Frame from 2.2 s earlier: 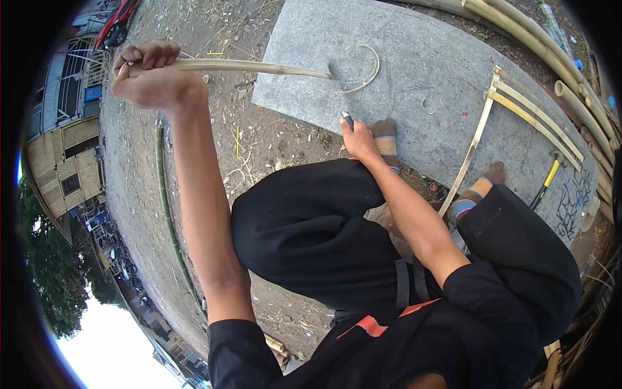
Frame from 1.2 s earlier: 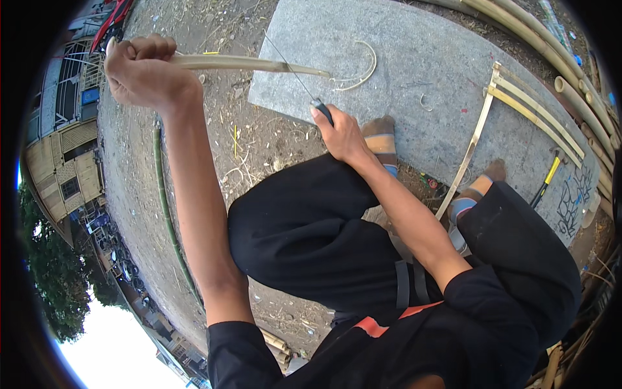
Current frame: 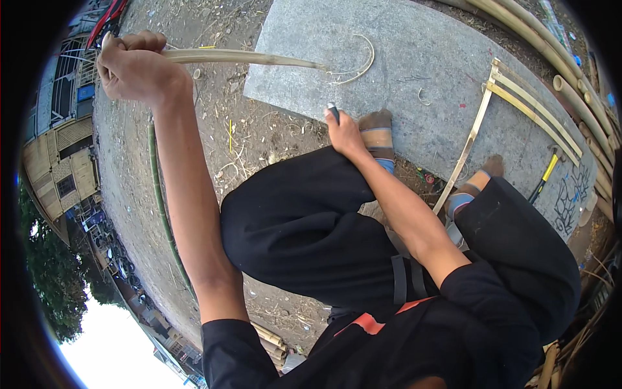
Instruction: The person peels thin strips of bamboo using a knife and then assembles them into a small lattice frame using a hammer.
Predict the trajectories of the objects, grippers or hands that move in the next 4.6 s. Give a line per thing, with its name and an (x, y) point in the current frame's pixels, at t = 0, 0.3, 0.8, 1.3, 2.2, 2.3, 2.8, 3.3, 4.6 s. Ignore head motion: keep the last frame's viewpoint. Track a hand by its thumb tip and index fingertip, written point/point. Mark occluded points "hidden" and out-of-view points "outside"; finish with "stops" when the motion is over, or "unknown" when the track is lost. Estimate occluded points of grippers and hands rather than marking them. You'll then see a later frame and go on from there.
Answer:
pale bamboo strip: (243, 56) (239, 55) (237, 62) (233, 64) (236, 62) (236, 62) (233, 60) (236, 69) (226, 66)
black-handled knife: (328, 95) (330, 91) (318, 88) (324, 93) (326, 96) (331, 98) (320, 82) (332, 99) (285, 77)
left hand: (118, 42)/(128, 58) (113, 45)/(125, 57) (105, 59)/(120, 61) (103, 58)/(120, 60) (108, 51)/(126, 57) (105, 49)/(118, 56) (104, 43)/(119, 66) (99, 80)/(109, 85) (94, 69)/(122, 89)
right hand: (328, 111)/(335, 120) (331, 107)/(339, 117) (325, 106)/(333, 118) (322, 114)/(329, 120) (326, 114)/(334, 121) (328, 117)/(337, 123) (324, 107)/(331, 112) (331, 120)/(342, 120) (312, 103)/(309, 95)

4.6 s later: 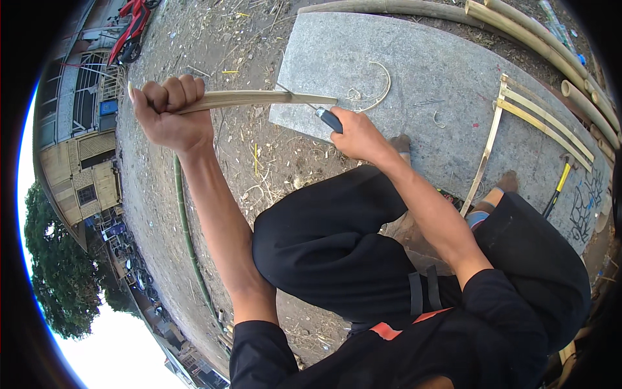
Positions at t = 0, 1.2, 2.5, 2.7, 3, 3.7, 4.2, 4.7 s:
pale bamboo strip: (258, 97) (263, 100) (261, 102) (252, 110) (255, 109) (257, 109) (246, 113) (252, 109)
black-handled knife: (311, 106) (321, 114) (328, 108) (291, 111) (319, 108) (342, 106) (303, 105) (323, 101)
left hand: (132, 91)/(159, 113) (126, 105)/(154, 123) (137, 110)/(155, 122) (131, 119)/(149, 131) (137, 120)/(156, 130) (135, 118)/(159, 128) (123, 123)/(149, 132) (125, 118)/(153, 127)
right hand: (336, 130)/(333, 122) (344, 142)/(344, 134) (346, 136)/(346, 128) (319, 142)/(316, 131) (345, 136)/(343, 129) (369, 128)/(366, 122) (334, 129)/(329, 118) (349, 126)/(346, 117)

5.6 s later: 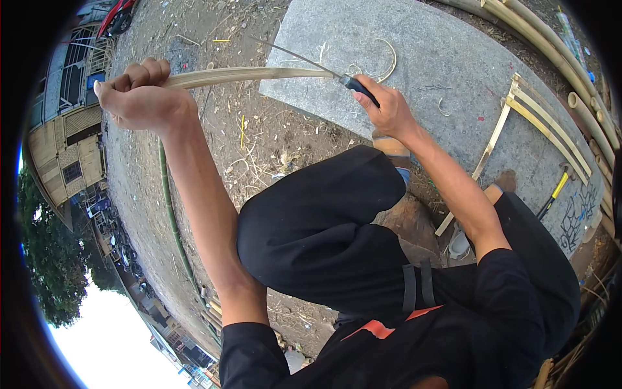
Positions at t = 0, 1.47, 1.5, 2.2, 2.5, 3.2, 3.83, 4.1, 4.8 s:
pale bamboo strip: (248, 73) (249, 71) (249, 71) (251, 72) (250, 74) (249, 77) (254, 74) (244, 68) (222, 62)
black-handled knife: (326, 70) (351, 73) (351, 74) (363, 85) (361, 69) (283, 88) (259, 87) (341, 85) (343, 89)
left hand: (105, 88)/(131, 96) (103, 86)/(129, 92) (104, 85)/(130, 92) (106, 85)/(130, 95) (106, 90)/(130, 101) (105, 99)/(131, 110) (102, 93)/(131, 102) (106, 86)/(137, 89) (132, 89)/(131, 64)
right hand: (355, 97)/(357, 84) (372, 97)/(373, 87) (372, 96)/(372, 86) (379, 98)/(383, 92) (379, 88)/(382, 87) (305, 119)/(310, 103) (295, 114)/(302, 106) (349, 109)/(356, 106) (351, 109)/(358, 105)

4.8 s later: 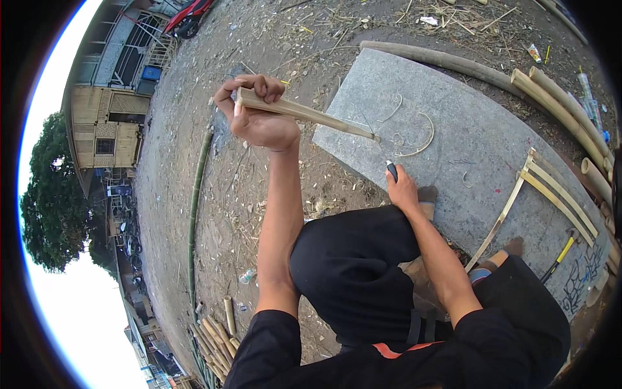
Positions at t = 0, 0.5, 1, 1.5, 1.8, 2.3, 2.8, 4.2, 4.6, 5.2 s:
pale bamboo strip: (311, 115) (308, 112) (308, 113) (315, 114) (320, 115) (326, 119) (322, 119) (300, 124) stops
black-handled knife: (384, 154) (383, 152) (384, 153) (385, 153) (386, 153) (376, 147) (386, 157) (378, 152) (365, 149) (371, 146)
left hand: (237, 107)/(237, 85) (239, 113)/(247, 83) (243, 109)/(253, 84) (239, 83)/(265, 93) (245, 79)/(263, 92) (233, 86)/(252, 93) (225, 90)/(243, 94) (231, 89)/(251, 97) (224, 92)/(241, 99) (222, 91)/(243, 95)

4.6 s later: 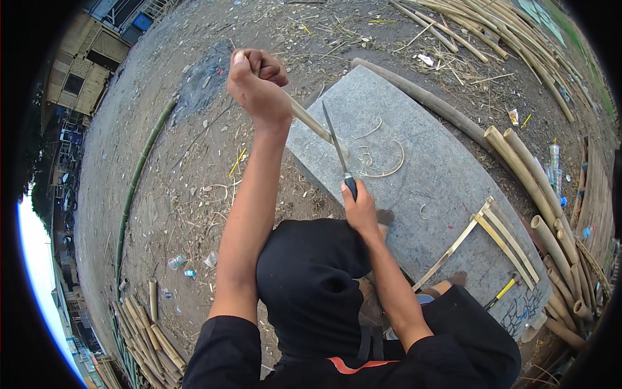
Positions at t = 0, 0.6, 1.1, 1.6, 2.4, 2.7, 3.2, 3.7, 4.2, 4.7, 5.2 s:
pale bamboo strip: (301, 115) (304, 113) (298, 116) (298, 118) (205, 250) (224, 247) (242, 244) (254, 238) (306, 84) (545, 186) (483, 265)
black-handled knife: (342, 160) (346, 159) (340, 152) (344, 161) (377, 164) (325, 169) (323, 154) (336, 165) (390, 167) stops
left hand: (241, 56)/(254, 69) (239, 53)/(256, 67) (218, 57)/(240, 63) (230, 58)/(246, 73) (150, 257)/(163, 261) (164, 258)/(176, 262) (179, 257)/(197, 261) (181, 251)/(197, 256) (41, 171)/(83, 172) (508, 69)/(519, 97) (447, 198)/(447, 204)
right hand: (343, 186)/(351, 187) (346, 182)/(354, 182) (341, 174)/(347, 174) (344, 180)/(351, 181) (367, 187)/(375, 183) (337, 183)/(339, 173) (341, 171)/(343, 161) (350, 182)/(352, 168) (424, 171)/(424, 159) (536, 272)/(560, 254) (491, 288)/(498, 280)

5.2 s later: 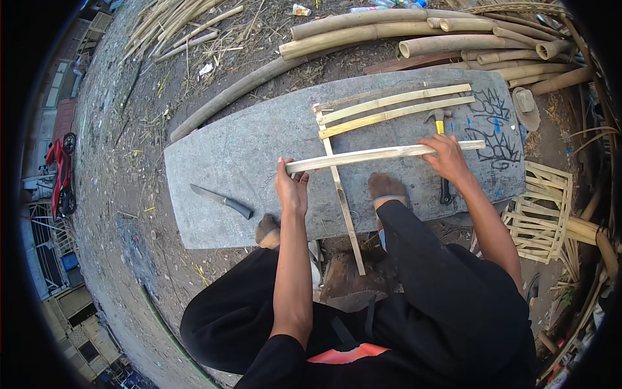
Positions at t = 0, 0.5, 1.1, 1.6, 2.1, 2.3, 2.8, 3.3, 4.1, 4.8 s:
pale bamboo strip: (385, 153) (434, 143) (410, 141) (407, 134) (404, 127) (404, 127) (406, 128) (400, 114) (388, 63) (349, 138)
bamboo lattice frame: (374, 119) (377, 117) (368, 112) (373, 118) (374, 118) (377, 118) (375, 118) (367, 101) (430, 112) (336, 183)
yellow and black hammer: (442, 156) (442, 156) (442, 156) (442, 156) (442, 156) (445, 153) (457, 146) (493, 151) (519, 140) (519, 140)
left hand: (280, 160)/(290, 160) (337, 159)/(331, 159) (327, 156)/(323, 151) (334, 163)/(328, 157) (332, 163)/(325, 159) (329, 155)/(317, 151) (331, 147)/(319, 144) (316, 127)/(304, 121) (325, 77)/(338, 51) (261, 204)/(267, 211)
right hand: (422, 156)/(421, 142) (457, 155)/(462, 144) (436, 147)/(440, 138) (427, 139)/(432, 129) (431, 143)/(449, 127) (438, 160)/(452, 147) (456, 158)/(466, 148) (489, 163)/(499, 160) (464, 118)/(473, 81) (414, 108)/(409, 92)

